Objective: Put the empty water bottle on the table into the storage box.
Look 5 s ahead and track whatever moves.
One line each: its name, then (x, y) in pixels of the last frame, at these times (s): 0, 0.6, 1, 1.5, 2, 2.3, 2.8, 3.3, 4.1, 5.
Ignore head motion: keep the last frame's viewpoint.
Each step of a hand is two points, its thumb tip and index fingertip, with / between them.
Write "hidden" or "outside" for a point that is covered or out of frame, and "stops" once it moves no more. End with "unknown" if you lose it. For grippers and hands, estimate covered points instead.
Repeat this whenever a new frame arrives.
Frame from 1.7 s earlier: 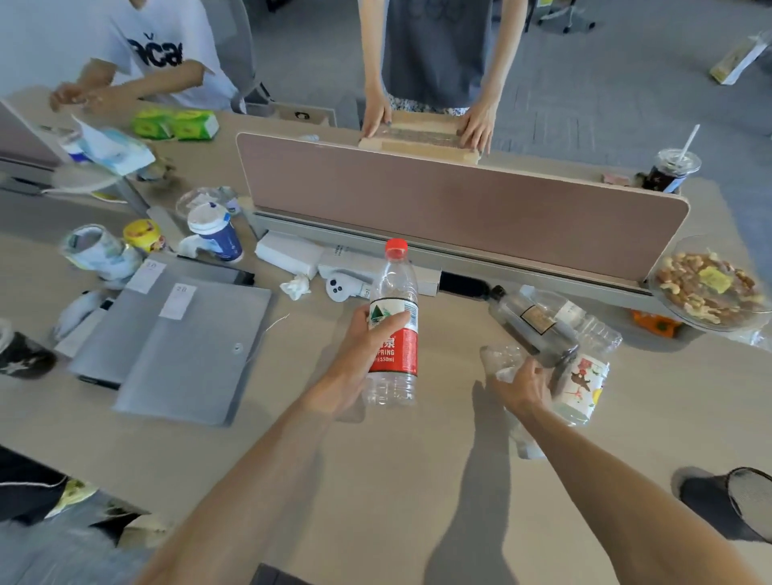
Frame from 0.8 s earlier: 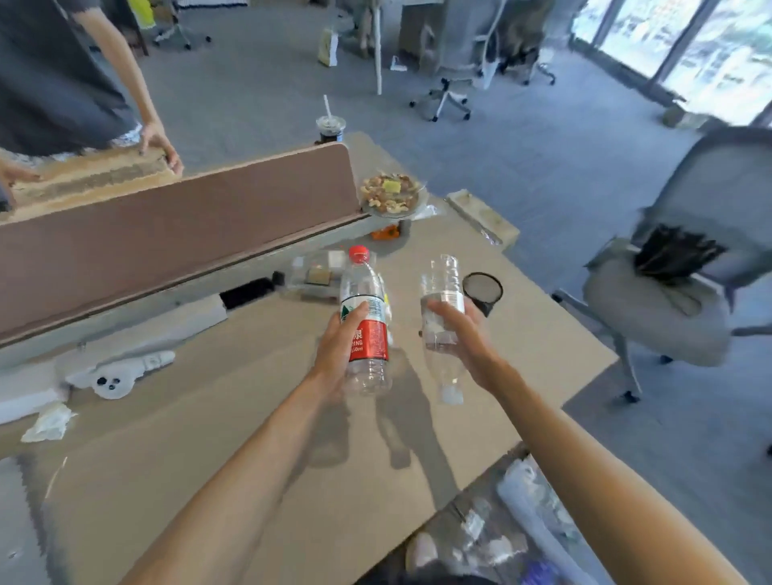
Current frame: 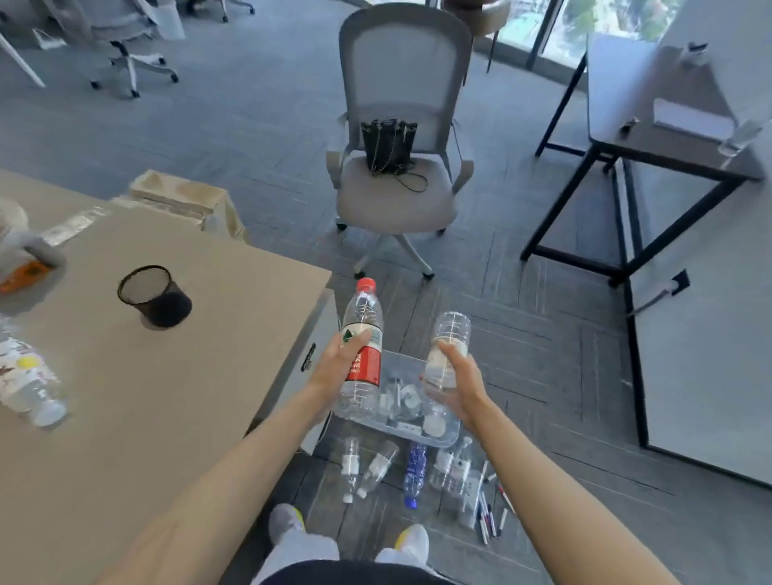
red-capped bottle with red label: (361, 350) (366, 366) (351, 393) (371, 410) (391, 402) (406, 390) (391, 369) stops
clear bottle with white label: (444, 368) (423, 389) (394, 383) (419, 408) (419, 408) (419, 408) (419, 408) hidden hidden hidden
bottle with cartoon label: (24, 376) (24, 376) (24, 376) (24, 376) (24, 376) (24, 376) (24, 376) (24, 376) (24, 376) (17, 361)
left hand: (374, 336)/(372, 342) (381, 343)/(375, 345) (367, 368)/(363, 371) (387, 385)/(379, 385) (410, 395)/(395, 385) (417, 380)/(403, 367) (414, 364)/(407, 351) (373, 335)/(362, 323) outside outside
right hand: (433, 344)/(436, 348) (420, 374)/(429, 381) (391, 371)/(404, 373) (423, 402)/(435, 402) (446, 405)/(452, 406) (443, 398)/(451, 398) (454, 363)/(462, 362) (407, 330)/(418, 317) outside/(36, 365) outside/(15, 347)

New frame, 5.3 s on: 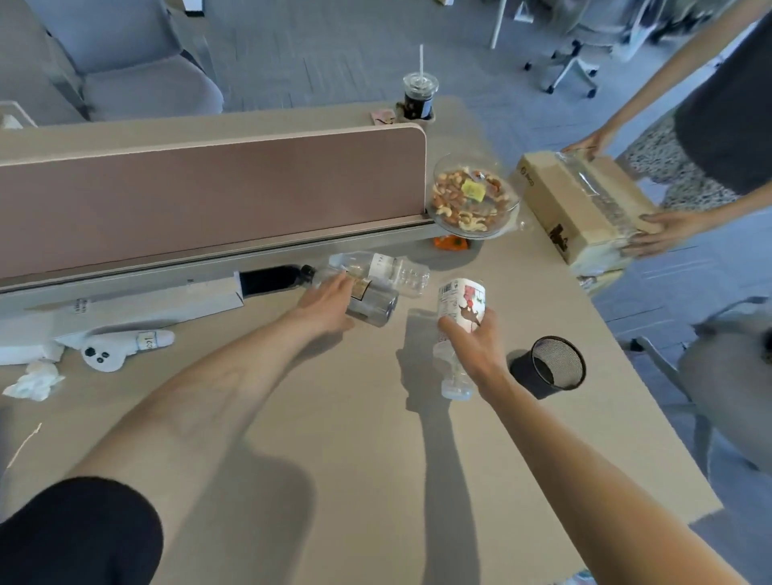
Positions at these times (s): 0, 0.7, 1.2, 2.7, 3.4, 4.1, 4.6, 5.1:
bottle with cartoon label: (460, 332) (449, 355) (552, 467) outside outside outside stops
gray bottle with black cap: (358, 297) (346, 336) (476, 420) (568, 575) outside outside stops
left hand: (349, 324)/(346, 282) (359, 358)/(335, 333) (506, 443)/(479, 409) outside/(586, 584) outside outside outside outside/(567, 564)
right hand: (441, 320)/(460, 311) (430, 349)/(451, 337) (544, 489)/(574, 490) outside outside outside outside outside

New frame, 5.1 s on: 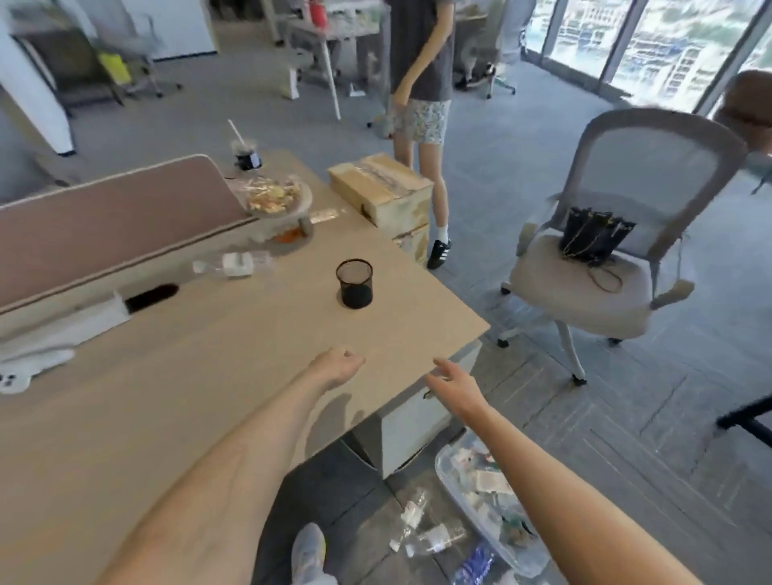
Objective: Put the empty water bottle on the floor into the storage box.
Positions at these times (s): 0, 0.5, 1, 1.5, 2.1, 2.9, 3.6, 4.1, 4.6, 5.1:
clear bottle with white label and cap: (234, 264) (234, 264) (241, 263) (244, 299) (298, 395) (434, 483) (373, 504) (357, 509) (396, 521) (484, 513)
clear bottle with red-lettered white label: (410, 516) (410, 516) (410, 516) (410, 516) (410, 516) (410, 516) (410, 516) (412, 518) (461, 541) (530, 584)
left hand: (361, 355)/(351, 357) (217, 326)/(213, 336) (245, 273)/(253, 243) (258, 295)/(241, 278) (322, 350)/(291, 346) (468, 461)/(435, 439) (397, 494)/(385, 480) (378, 499)/(371, 487) (425, 514)/(414, 498) (506, 531)/(492, 500)
right hand: (422, 377)/(433, 360) (275, 313)/(290, 299) (284, 292)/(297, 277) (303, 296)/(317, 282) (344, 367)/(357, 344) (513, 507)/(527, 502) (426, 514)/(436, 510) (399, 512)/(431, 511) (451, 537)/(466, 527) (516, 578)/(534, 569)

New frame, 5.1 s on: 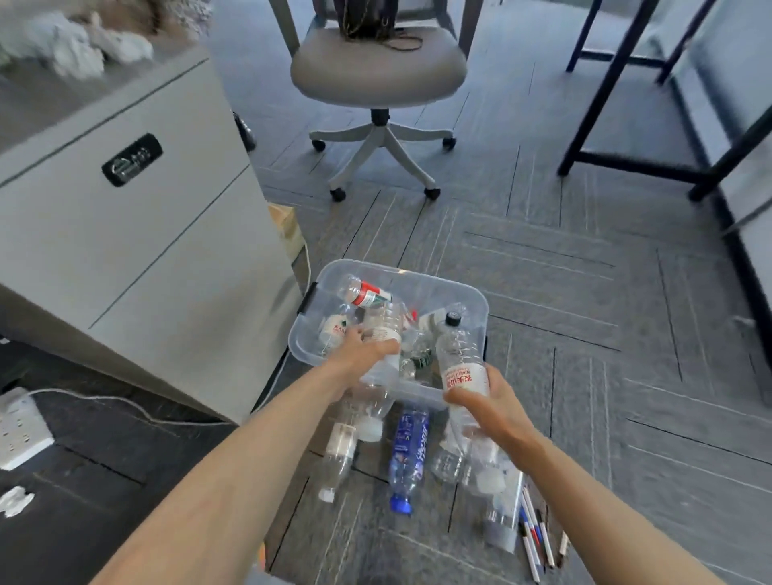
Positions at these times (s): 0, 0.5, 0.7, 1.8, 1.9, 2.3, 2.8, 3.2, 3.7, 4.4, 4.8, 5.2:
clear bottle with white label and cap: (379, 362) (419, 336) (425, 343) stops
clear bottle with red-lettered white label: (467, 392) (483, 356) (469, 349) (451, 362) stops
clear bottle with beige-white label: (339, 452) (339, 452) (339, 452) (339, 452) (339, 452) (339, 452) (339, 452) (343, 439) (284, 444) (286, 430) (281, 418) (292, 385)
blue-labeled bottle with blue cap: (408, 456) (408, 456) (408, 456) (408, 456) (408, 456) (408, 456) (408, 456) (408, 456) (408, 456) (403, 454) (401, 464) (390, 436)
left hand: (401, 343)/(369, 325) (432, 307)/(399, 298) (400, 309)/(382, 302) (343, 310)/(331, 303) (342, 325)/(325, 320) (333, 398)/(322, 389) (355, 462)/(334, 452) (357, 445)/(326, 426) (301, 429)/(280, 420) (306, 417)/(281, 405) (302, 408)/(273, 394) (316, 367)/(283, 362)
right hand: (445, 396)/(463, 370) (463, 363)/(480, 331) (448, 353)/(471, 320) (438, 336)/(460, 311) (430, 348)/(449, 320) (409, 410)/(419, 372) (398, 464)/(409, 449) (409, 438)/(422, 421) (395, 486)/(406, 467) (373, 466)/(414, 443) (377, 464)/(412, 455) (373, 438)/(387, 422)

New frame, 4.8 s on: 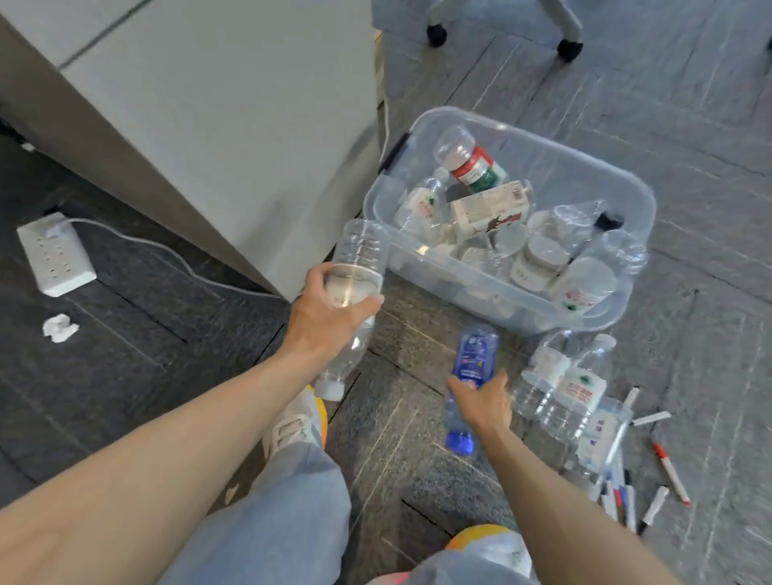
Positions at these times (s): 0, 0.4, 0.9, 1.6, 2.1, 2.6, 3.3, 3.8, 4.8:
clear bottle with beige-white label: (351, 302) (386, 254) (351, 191) (476, 191) (436, 179) stops
blue-labeled bottle with blue cap: (472, 386) (502, 356) (511, 208) (623, 170) (575, 206) (541, 193) (488, 218) stops
left hand: (381, 294)/(343, 269) (435, 229)/(377, 216) (386, 154)/(342, 152) (492, 147)/(442, 123) (422, 144)/(406, 133) (397, 145)/(385, 138) (478, 131)/(448, 131) outside (584, 399)/(543, 369)
right hand: (448, 381)/(488, 379) (493, 355)/(508, 337) (497, 177)/(507, 194) (612, 137)/(628, 152) (574, 158)/(588, 192) (530, 169)/(582, 197) (669, 148)/(674, 152) unknown

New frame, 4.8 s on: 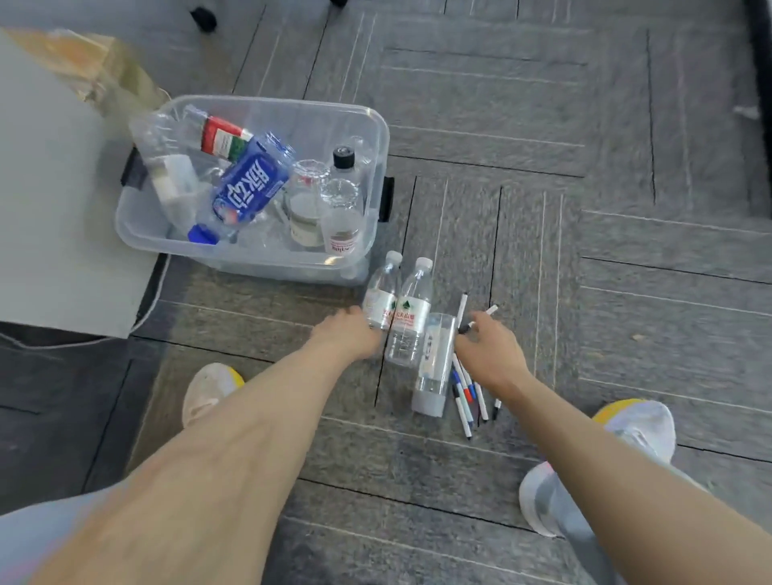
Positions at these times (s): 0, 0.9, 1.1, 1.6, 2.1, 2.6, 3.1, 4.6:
white-capped clear water bottle: (379, 304) (338, 326) (294, 319) (199, 222) (198, 171) (131, 175) (22, 241) (168, 153)
white-capped water bottle with green logo: (410, 314) (410, 314) (410, 314) (410, 314) (404, 304) (424, 298) (261, 245) (310, 134)
left hand: (378, 326)/(350, 312) (359, 338)/(313, 306) (319, 335)/(276, 301) (215, 215)/(206, 216) (211, 164)/(203, 170) (130, 142)/(140, 158) outside/(32, 228) (116, 100)/(98, 72)
right hand: (460, 335)/(461, 328) (448, 341)/(456, 323) (423, 363)/(441, 328) (397, 318)/(415, 303) (378, 315)/(426, 293) (404, 282)/(462, 272) (200, 231)/(283, 182) (307, 137)/(300, 99)

